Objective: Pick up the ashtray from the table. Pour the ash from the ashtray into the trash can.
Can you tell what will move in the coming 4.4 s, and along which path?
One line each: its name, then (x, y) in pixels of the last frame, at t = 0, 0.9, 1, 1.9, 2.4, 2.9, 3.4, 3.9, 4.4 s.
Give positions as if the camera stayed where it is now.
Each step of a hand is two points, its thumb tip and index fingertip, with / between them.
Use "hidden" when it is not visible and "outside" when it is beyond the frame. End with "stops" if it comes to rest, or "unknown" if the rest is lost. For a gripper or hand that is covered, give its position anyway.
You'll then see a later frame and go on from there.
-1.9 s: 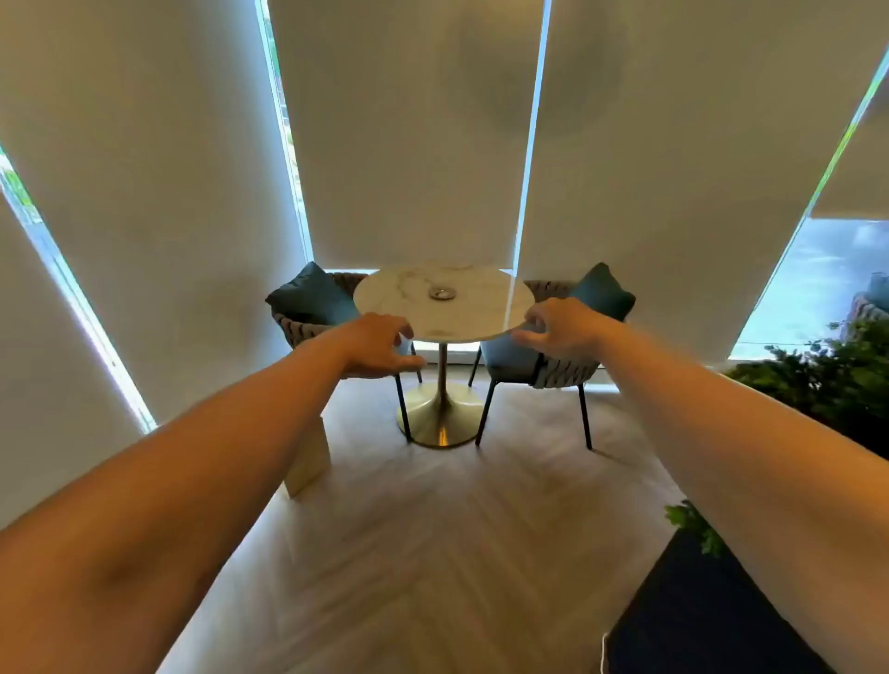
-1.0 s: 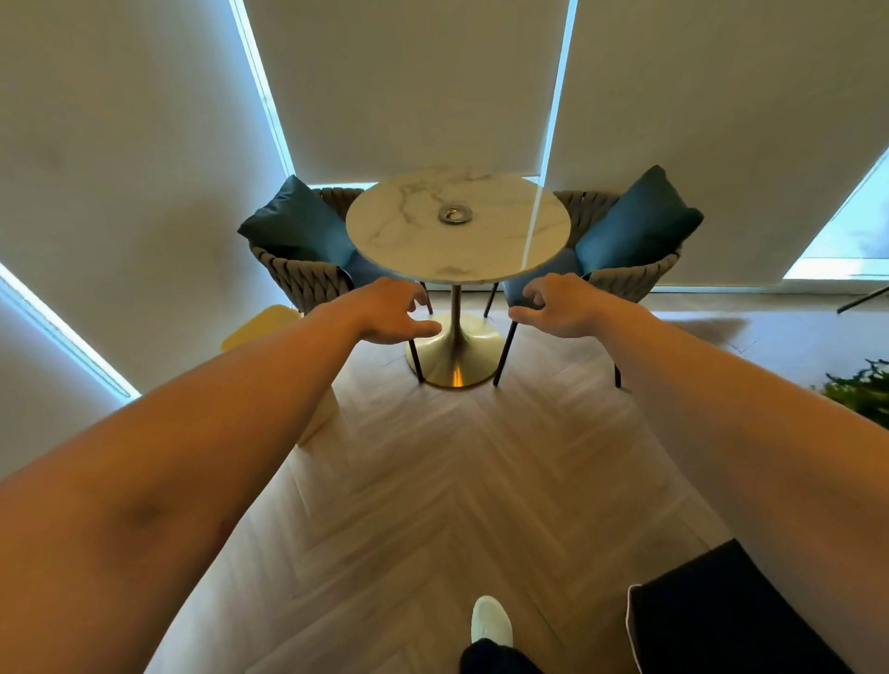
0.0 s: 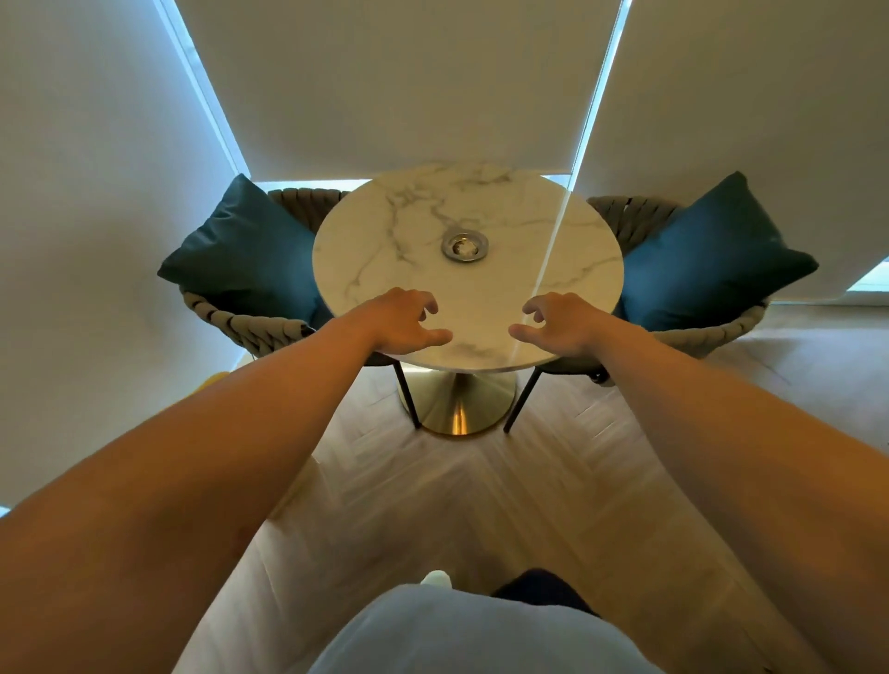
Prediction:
round metal ashtray: (465, 246) (465, 246) (465, 246) (466, 243) (467, 244) (466, 229) (456, 212) (451, 213) (455, 262)
left hand: (452, 334)/(436, 311) (464, 257)/(447, 245) (460, 255)/(444, 245) (467, 245)/(452, 228) (468, 245)/(459, 226) (463, 240)/(456, 207) (446, 226)/(443, 182) (441, 229)/(436, 178) (475, 274)/(430, 217)
right hand: (508, 326)/(526, 308) (492, 248)/(502, 240) (487, 250)/(498, 241) (470, 249)/(486, 240) (472, 240)/(482, 238) (476, 218)/(480, 216) (489, 195)/(476, 193) (478, 184)/(472, 195) (466, 218)/(468, 247)

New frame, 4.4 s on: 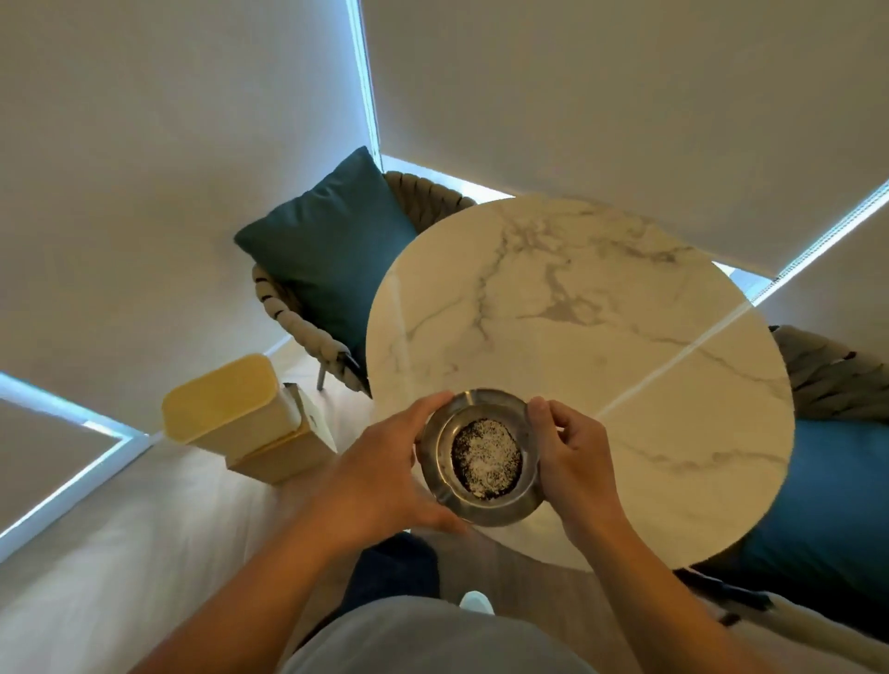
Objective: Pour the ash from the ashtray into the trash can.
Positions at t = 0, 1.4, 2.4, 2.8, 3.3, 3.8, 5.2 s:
round metal ashtray: (485, 457) (154, 364) (219, 386) (224, 373) (206, 386) (218, 387) (209, 387)
left hand: (480, 539)/(465, 394) (156, 404)/(123, 345) (200, 436)/(172, 377) (202, 439)/(173, 380) (203, 439)/(175, 380) (203, 439)/(175, 381) (183, 392)/(191, 397)
right hand: (534, 396)/(519, 435) (193, 335)/(199, 350) (244, 369)/(242, 379) (245, 366)/(249, 370) (235, 390)/(233, 388) (249, 394)/(242, 390) (238, 377)/(237, 383)

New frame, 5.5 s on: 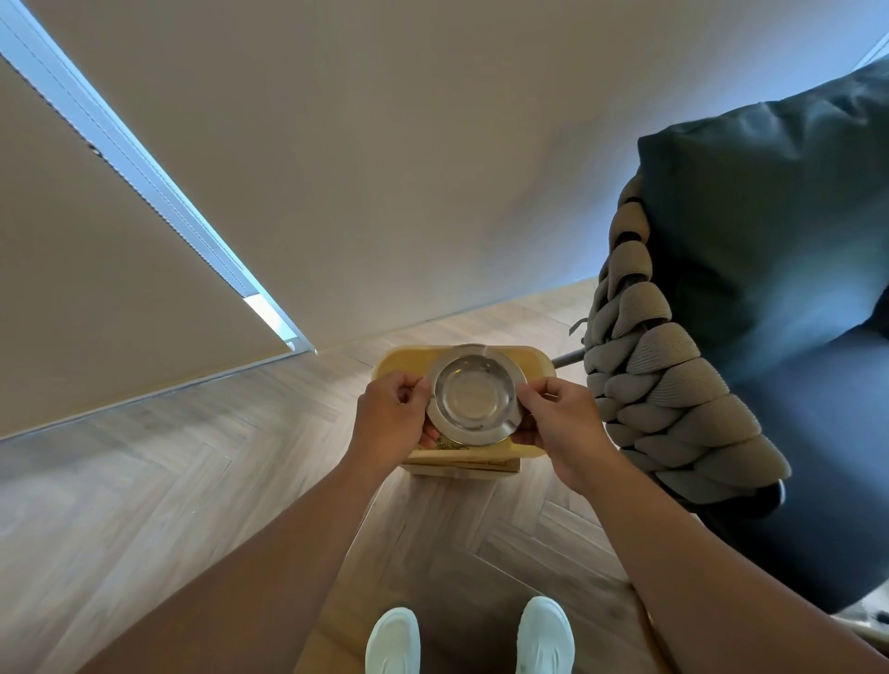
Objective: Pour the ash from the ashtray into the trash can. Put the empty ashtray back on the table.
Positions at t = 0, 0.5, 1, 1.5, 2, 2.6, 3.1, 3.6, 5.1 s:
round metal ashtray: (475, 395) (654, 500) hidden hidden hidden hidden hidden outside outside
left hand: (425, 380)/(431, 395) (482, 473)/(505, 506) unknown
right hand: (516, 388)/(512, 399) (790, 443)/(799, 472) unknown

